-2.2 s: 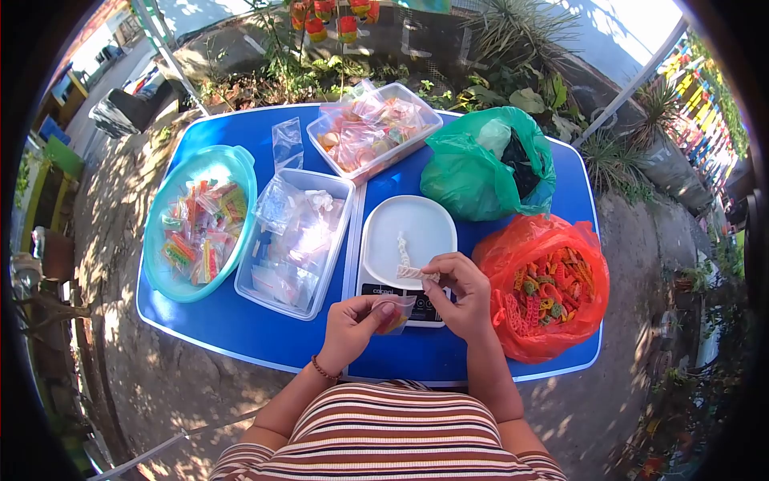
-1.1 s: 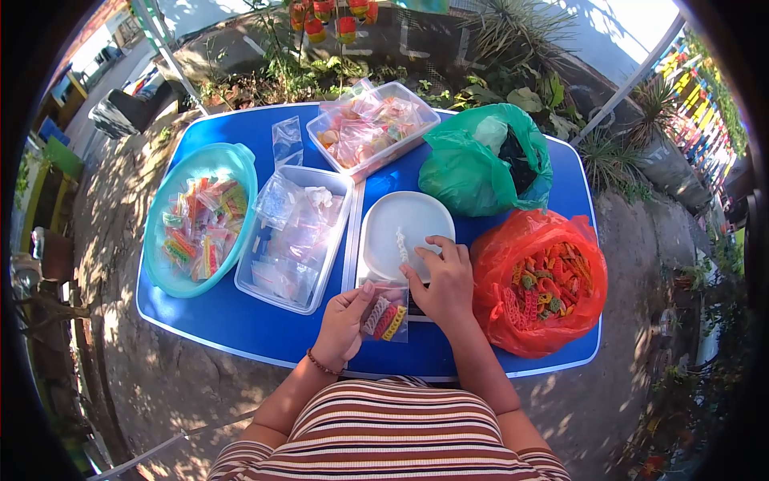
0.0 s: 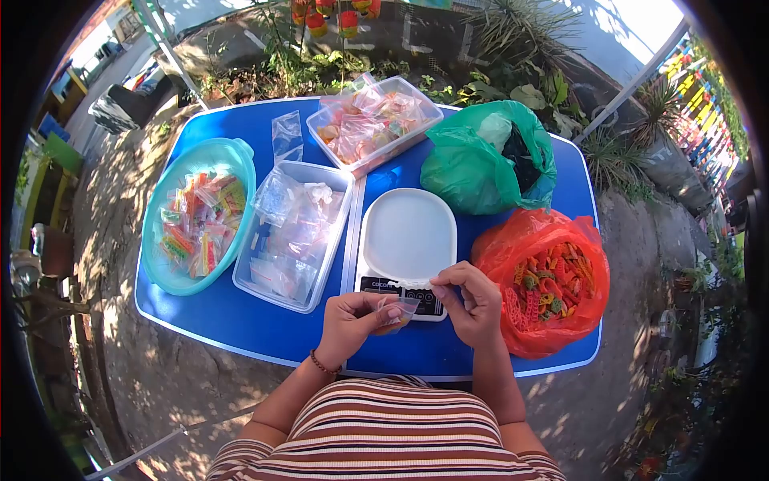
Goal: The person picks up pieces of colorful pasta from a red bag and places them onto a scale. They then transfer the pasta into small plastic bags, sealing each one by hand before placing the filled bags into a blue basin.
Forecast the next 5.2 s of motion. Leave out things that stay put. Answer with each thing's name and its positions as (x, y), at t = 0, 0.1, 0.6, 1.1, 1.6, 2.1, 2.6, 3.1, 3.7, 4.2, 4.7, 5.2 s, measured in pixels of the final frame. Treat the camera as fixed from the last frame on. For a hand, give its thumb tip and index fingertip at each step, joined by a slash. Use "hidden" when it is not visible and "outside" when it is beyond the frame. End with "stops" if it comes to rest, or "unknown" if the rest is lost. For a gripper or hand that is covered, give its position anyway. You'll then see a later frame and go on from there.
small clear bag of mixed pasta: (395, 311) (401, 311) (404, 335) (408, 317) (422, 311) (413, 324) (417, 325) (393, 334) (213, 275) (199, 220) hidden hidden
white curly pasta piece: (416, 284) (416, 294) (407, 315) hidden hidden hidden hidden hidden hidden hidden hidden hidden
left hand: (394, 309)/(396, 299) (398, 312)/(401, 300) (405, 318)/(413, 313) (393, 303)/(404, 295) (406, 312)/(410, 298) (406, 324)/(405, 321) (411, 325)/(411, 324) (389, 338)/(394, 324) (225, 305)/(217, 297) (250, 284)/(227, 255) (399, 313)/(406, 276) (482, 341)/(517, 317)
right hand: (436, 287)/(435, 282) (437, 294)/(437, 289) (419, 308)/(418, 302) (423, 308)/(424, 303) (434, 301)/(437, 297) (424, 329)/(428, 321) (422, 327)/(427, 322) (409, 331)/(407, 327) (228, 299)/(220, 293) (254, 283)/(229, 254) (435, 300)/(439, 269) (517, 328)/(531, 306)

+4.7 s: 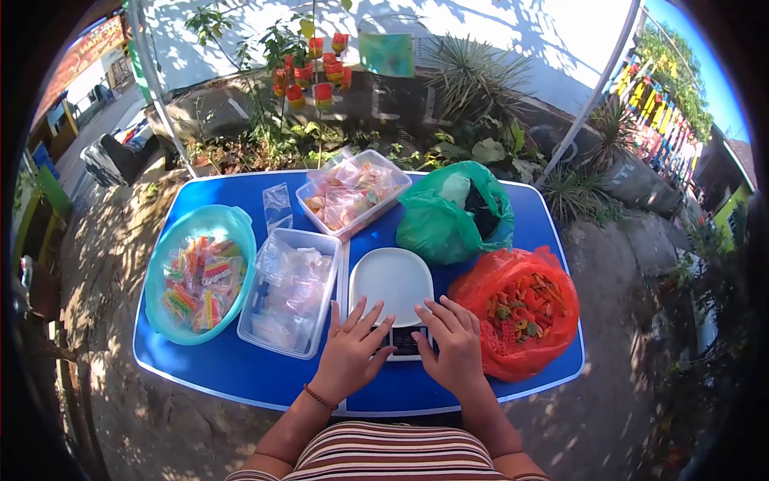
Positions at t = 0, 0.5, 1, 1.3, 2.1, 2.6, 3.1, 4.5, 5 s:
left hand: (390, 351)/(392, 319) (467, 369)/(494, 342) (460, 365)/(483, 334) (464, 357)/(481, 333) (417, 370)/(418, 358) (447, 369)/(464, 352) (461, 382)/(487, 355) (460, 382)/(476, 357) (460, 382)/(476, 356)
right hand: (418, 336)/(418, 309) (497, 353)/(505, 331) (522, 326)/(526, 316) (526, 327)/(526, 316) (411, 299)/(405, 290) (507, 304)/(508, 292) (515, 316)/(512, 294) (524, 312)/(527, 304) (516, 297)/(520, 298)

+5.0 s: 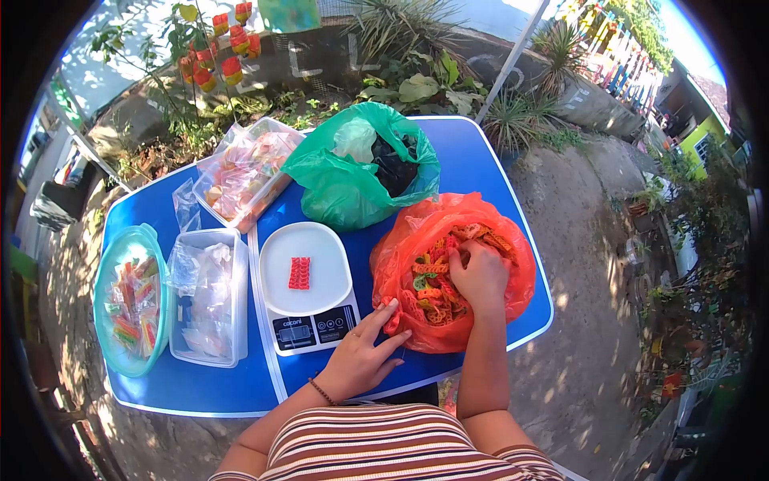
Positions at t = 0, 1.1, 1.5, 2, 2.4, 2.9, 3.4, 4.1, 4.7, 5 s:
long yellow pasta piece: hidden hidden hidden hidden hidden hidden hidden (443, 259) (289, 283) (289, 283)
left hand: (399, 364)/(410, 334) (309, 339)/(305, 325) (306, 334)/(301, 319) (280, 329)/(271, 313) (291, 337)/(282, 321) (330, 339)/(328, 321) (419, 360)/(439, 329) (394, 347)/(410, 323) (282, 343)/(278, 324) (276, 334)/(271, 315)
right hand: (454, 253)/(460, 252) (320, 285)/(321, 279) (330, 284)/(329, 270) (337, 301)/(332, 287) (309, 276)/(297, 256) (440, 257)/(441, 243) (497, 251)/(502, 245) (447, 266)/(447, 257) (346, 284)/(341, 272) (350, 288)/(348, 280)

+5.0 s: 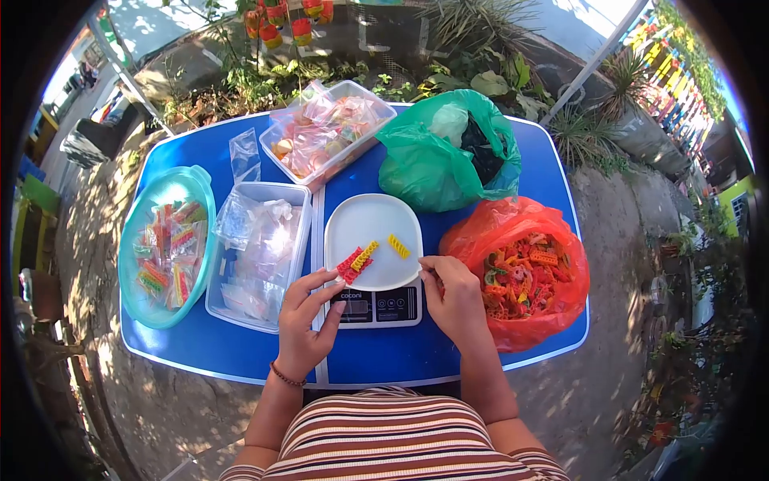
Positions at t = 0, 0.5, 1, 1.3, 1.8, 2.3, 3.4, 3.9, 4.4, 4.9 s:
left hand: (340, 306)/(341, 285) (342, 304)/(344, 284) (435, 335)/(455, 320) (454, 343)/(474, 325) (445, 331)/(461, 312) (450, 336)/(467, 320) (455, 335)/(464, 322) stops
right hand: (427, 271)/(426, 262) (392, 267)/(395, 259) (547, 278)/(549, 266) (507, 275)/(509, 266) (512, 277)/(518, 262) (539, 275)/(541, 256) (502, 299)/(499, 282) (538, 256)/(541, 243) (553, 283)/(546, 270) (569, 265)/(569, 243)

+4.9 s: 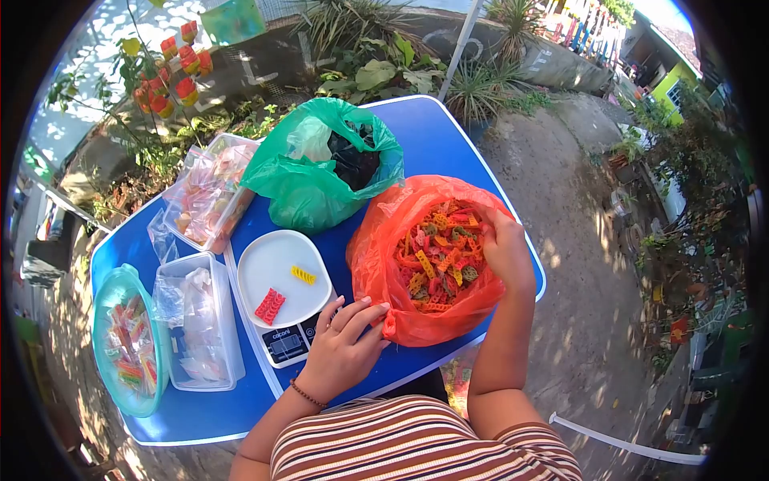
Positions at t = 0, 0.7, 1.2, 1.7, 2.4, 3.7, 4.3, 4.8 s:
green curved pasta piece: hidden hidden (453, 232) (301, 315) (271, 305) stops
small clear zip bag: hidden hidden hidden hidden hidden hidden (191, 318) (296, 367)
left hand: (382, 344)/(381, 331) (406, 345)/(424, 318) (389, 344)/(398, 319) (306, 357)/(298, 337) (261, 355)/(260, 339) (214, 324)/(203, 306) (202, 326)/(191, 318) (285, 349)/(292, 339)
right hand: (487, 225)/(479, 203) (457, 242)/(464, 233) (449, 241)/(453, 239) (319, 323)/(320, 317) (320, 347)/(316, 342) (305, 382)/(303, 375) (297, 363)/(294, 358) (302, 352)/(294, 341)

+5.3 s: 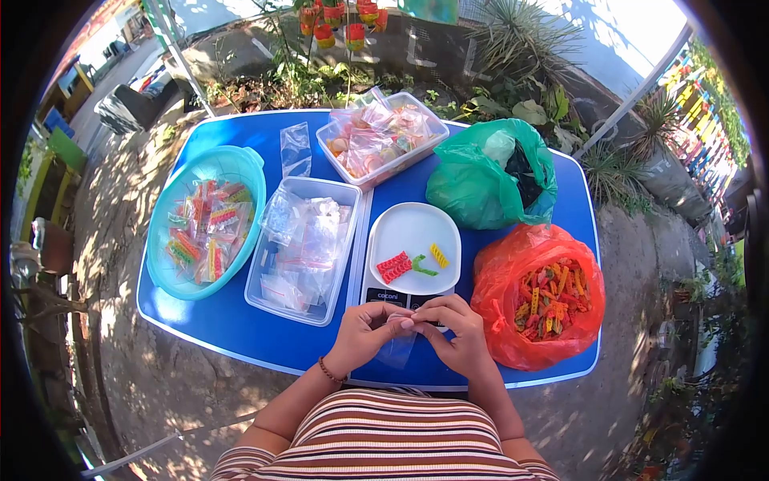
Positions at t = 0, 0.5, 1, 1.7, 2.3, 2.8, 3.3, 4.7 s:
wide red lattice pasta piece: (394, 267) (394, 267) (400, 279) (410, 321) (397, 337) (399, 342) (401, 347) (402, 354)
green curved pasta piece: (422, 267) (422, 267) (422, 267) (422, 267) (423, 286) (425, 303) (417, 317) (413, 322)
small clear zip bag: (396, 344) (388, 338) (386, 335) (403, 335) (399, 338) (404, 326) (403, 341) (407, 341)
left hand: (408, 320)/(412, 315) (397, 316)/(405, 313) (393, 320)/(396, 309) (416, 332)/(417, 321) (398, 313)/(406, 313) (409, 324)/(408, 311) (406, 316)/(411, 308) (415, 338)/(422, 318)
right hand: (418, 329)/(417, 315) (422, 279)/(414, 258) (412, 282)/(408, 274) (422, 329)/(424, 320) (423, 278)/(415, 255) (433, 300)/(439, 290) (417, 316)/(422, 307) (425, 325)/(423, 314)

